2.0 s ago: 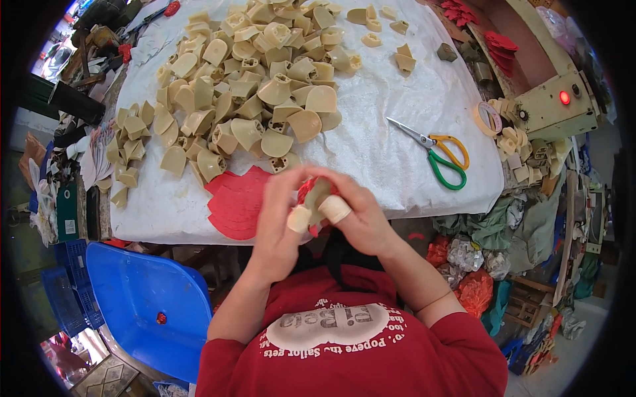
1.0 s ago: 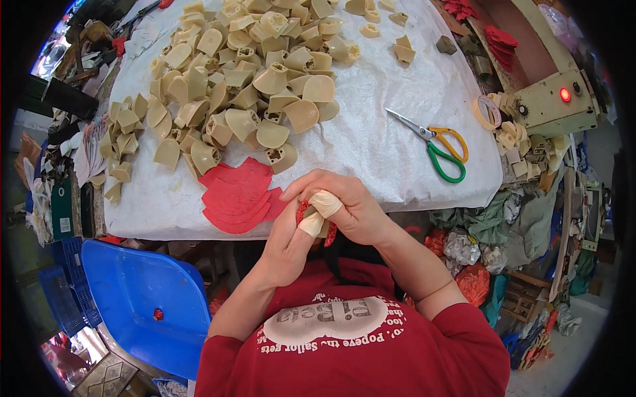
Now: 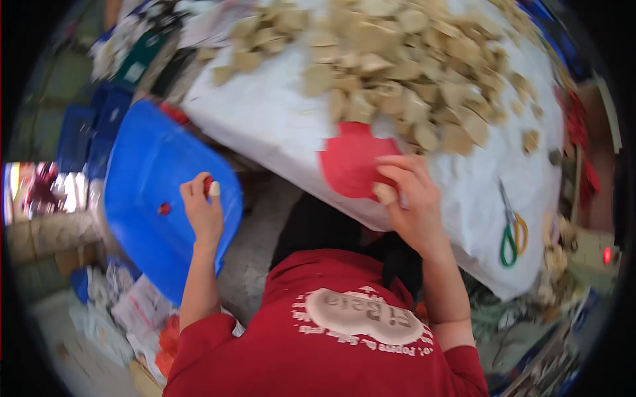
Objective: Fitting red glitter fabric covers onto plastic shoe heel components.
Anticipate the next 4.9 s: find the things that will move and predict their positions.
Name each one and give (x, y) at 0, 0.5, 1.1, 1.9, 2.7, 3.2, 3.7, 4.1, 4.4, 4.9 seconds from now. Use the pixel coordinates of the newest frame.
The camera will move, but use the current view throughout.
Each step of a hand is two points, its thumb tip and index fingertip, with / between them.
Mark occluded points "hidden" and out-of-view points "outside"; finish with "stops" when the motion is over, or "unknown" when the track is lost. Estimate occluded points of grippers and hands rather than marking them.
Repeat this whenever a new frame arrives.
heel with red glitter cover: (208, 187) (192, 249) stops
beige plastic heel: hidden hidden hidden (455, 197) (455, 215) (449, 211) (446, 204) (451, 209) (452, 216) (437, 202)
red glitter fabric cover: (358, 151) (362, 151) (376, 172) (377, 154) (408, 181) (406, 185) (411, 194) (415, 195) (418, 196) (404, 190)
left hand: (218, 184)/(211, 174) (338, 194)/(344, 182) (379, 164)/(396, 169) (385, 149)/(401, 143) (429, 184)/(448, 178) (422, 195)/(438, 179) (424, 197)/(432, 180) (426, 206)/(442, 181) (416, 213)/(445, 201) (421, 211)/(430, 184)
right hand: (383, 187)/(386, 171) (377, 170)/(377, 164) (411, 191)/(429, 172) (447, 201)/(458, 179) (439, 215)/(467, 204) (444, 216)/(460, 201) (440, 213)/(446, 204) (442, 217)/(450, 204) (443, 221)/(451, 210) (430, 229)/(447, 216)

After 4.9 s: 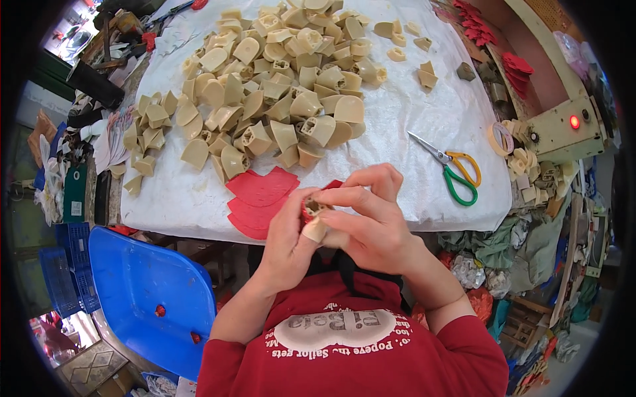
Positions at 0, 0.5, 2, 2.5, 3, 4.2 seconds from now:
beige plastic heel: (316, 210) (319, 216) (327, 221) (343, 238) (330, 217) (326, 192)
red glitter fabric cover: (306, 206) (310, 207) (317, 218) (334, 237) (325, 212) (321, 183)
left hand: (318, 222)/(318, 190) (328, 229)/(322, 192) (328, 223)/(331, 197) (360, 246)/(333, 180) (336, 228)/(332, 179) (331, 202)/(325, 174)
right hand: (332, 234)/(331, 218) (340, 202)/(332, 201) (337, 231)/(314, 209) (336, 209)/(333, 218) (340, 217)/(323, 202) (345, 202)/(339, 163)

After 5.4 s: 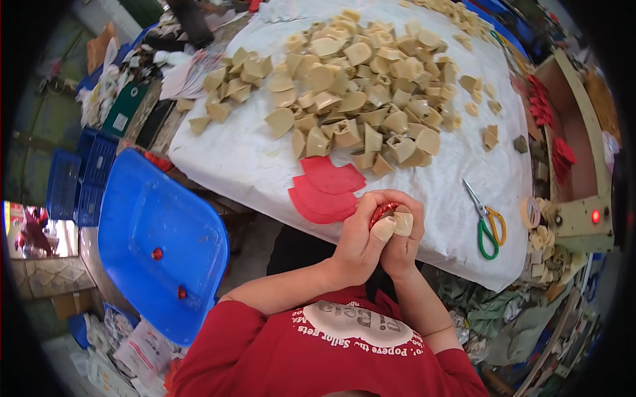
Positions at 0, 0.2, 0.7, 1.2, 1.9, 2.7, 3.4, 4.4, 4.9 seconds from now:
beige plastic heel: (386, 215) (327, 207) (244, 264) (199, 294) stops
red glitter fabric cover: (383, 210) (329, 197) (245, 260) (199, 294) stops
beige plastic heel: (383, 166) (383, 166) (383, 166) (383, 166) (396, 172) (419, 212) (401, 217) (400, 207) (403, 215)
red glitter fabric cover: (331, 177) (331, 177) (320, 175) (393, 157) (332, 179) (365, 178) (377, 189) (389, 196) (416, 190)
left hand: (385, 217)/(390, 198) (307, 204)/(330, 187) (188, 229)/(178, 223) (325, 212)/(332, 191) (324, 172)/(334, 162) (352, 173)/(370, 173) (370, 195)/(394, 185) (379, 209)/(391, 187) (373, 217)/(396, 191)
right hand: (400, 213)/(387, 188) (372, 199)/(361, 178) (337, 197)/(338, 184) (400, 189)/(404, 174) (390, 187)/(399, 169) (417, 217)/(425, 199) (389, 225)/(419, 205) (408, 218)/(408, 202) (407, 221)/(408, 207)

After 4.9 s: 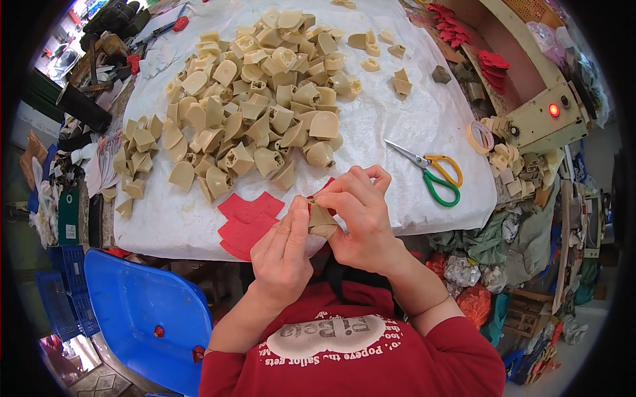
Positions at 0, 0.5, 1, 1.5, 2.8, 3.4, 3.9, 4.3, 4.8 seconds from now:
beige plastic heel: (321, 217) (324, 215) (296, 227) (295, 228) (317, 224) (315, 229) (316, 230) (322, 204) (326, 213)
red glitter fabric cover: (326, 186) (306, 219) (283, 223) (281, 222) (303, 222) (308, 229) (313, 230) (330, 194) (315, 214)
left hand: (296, 230)/(300, 199) (307, 246)/(300, 204) (305, 229)/(304, 205) (307, 236)/(299, 198) (294, 230)/(298, 185) (302, 235)/(313, 199) (331, 240)/(309, 178) (327, 225)/(292, 170) (315, 224)/(318, 194)
right hand: (333, 219)/(321, 208) (334, 209)/(323, 202) (320, 231)/(307, 225) (319, 220)/(311, 212) (318, 245)/(306, 213) (324, 221)/(305, 215) (314, 224)/(300, 221) (319, 214)/(315, 175) (327, 220)/(317, 182)

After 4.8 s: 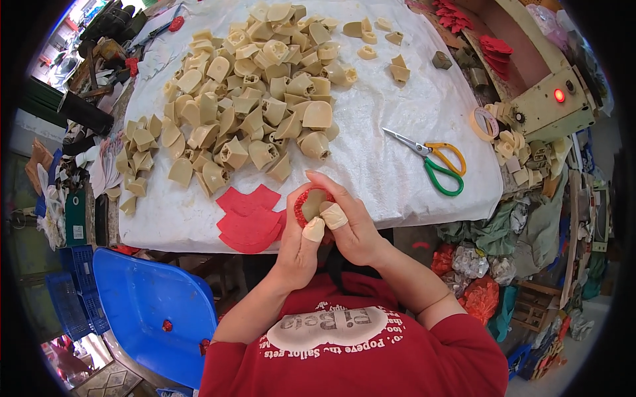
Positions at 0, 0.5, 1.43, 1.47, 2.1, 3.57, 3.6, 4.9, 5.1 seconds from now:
beige plastic heel: (314, 204) (321, 240) (294, 224) (290, 227) (160, 311) (179, 335) stops
red glitter fabric cover: (301, 205) (305, 230) (290, 220) (288, 226) (160, 310) (179, 335) stops
beige plastic heel: (315, 145) (315, 145) (315, 145) (315, 145) (315, 145) (341, 151) (345, 153) (350, 196) (305, 217)
red glitter fabric cover: (248, 201) (248, 201) (248, 201) (248, 201) (248, 201) (269, 200) (271, 200) (278, 192) (283, 195)
left hand: (310, 216)/(313, 186) (310, 240)/(328, 225) (293, 225)/(294, 204) (292, 227)/(288, 206) (169, 310)/(157, 301) (245, 192)/(269, 180) (250, 192)/(274, 179) (255, 191)/(280, 170) (260, 201)/(291, 179)
right hand: (321, 212)/(310, 173) (318, 218)/(303, 227) (311, 218)/(291, 196) (310, 217)/(290, 195) (274, 233)/(266, 222) (354, 166)/(349, 150) (358, 167)/(355, 153) (344, 207)/(354, 177) (307, 230)/(317, 197)

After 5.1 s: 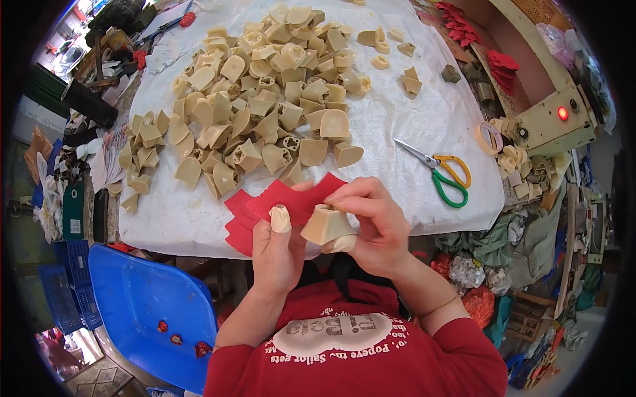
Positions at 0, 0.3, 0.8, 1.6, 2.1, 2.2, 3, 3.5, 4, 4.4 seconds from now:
beige plastic heel: (326, 225) (315, 232) (318, 224) (317, 218) (326, 224) (326, 216) (303, 232) (292, 218) (288, 213) (318, 226)
red glitter fabric cover: (297, 201) (290, 208) (293, 211) (306, 214) (313, 216) (312, 216) (290, 232) (287, 210) (295, 211) (306, 222)
left hand: (277, 207)/(306, 185) (278, 220)/(309, 198) (289, 226)/(309, 200) (312, 229)/(308, 197) (305, 234)/(314, 211) (313, 240)/(312, 213) (311, 243)/(304, 205) (302, 221)/(293, 196) (280, 226)/(274, 186) (290, 225)/(305, 187)
right hand: (323, 238)/(338, 205) (311, 242)/(326, 213) (320, 225)/(326, 207) (332, 225)/(328, 219) (333, 225)/(328, 215) (332, 220)/(327, 211) (323, 222)/(312, 218) (314, 233)/(306, 213) (314, 242)/(303, 209) (323, 242)/(310, 213)

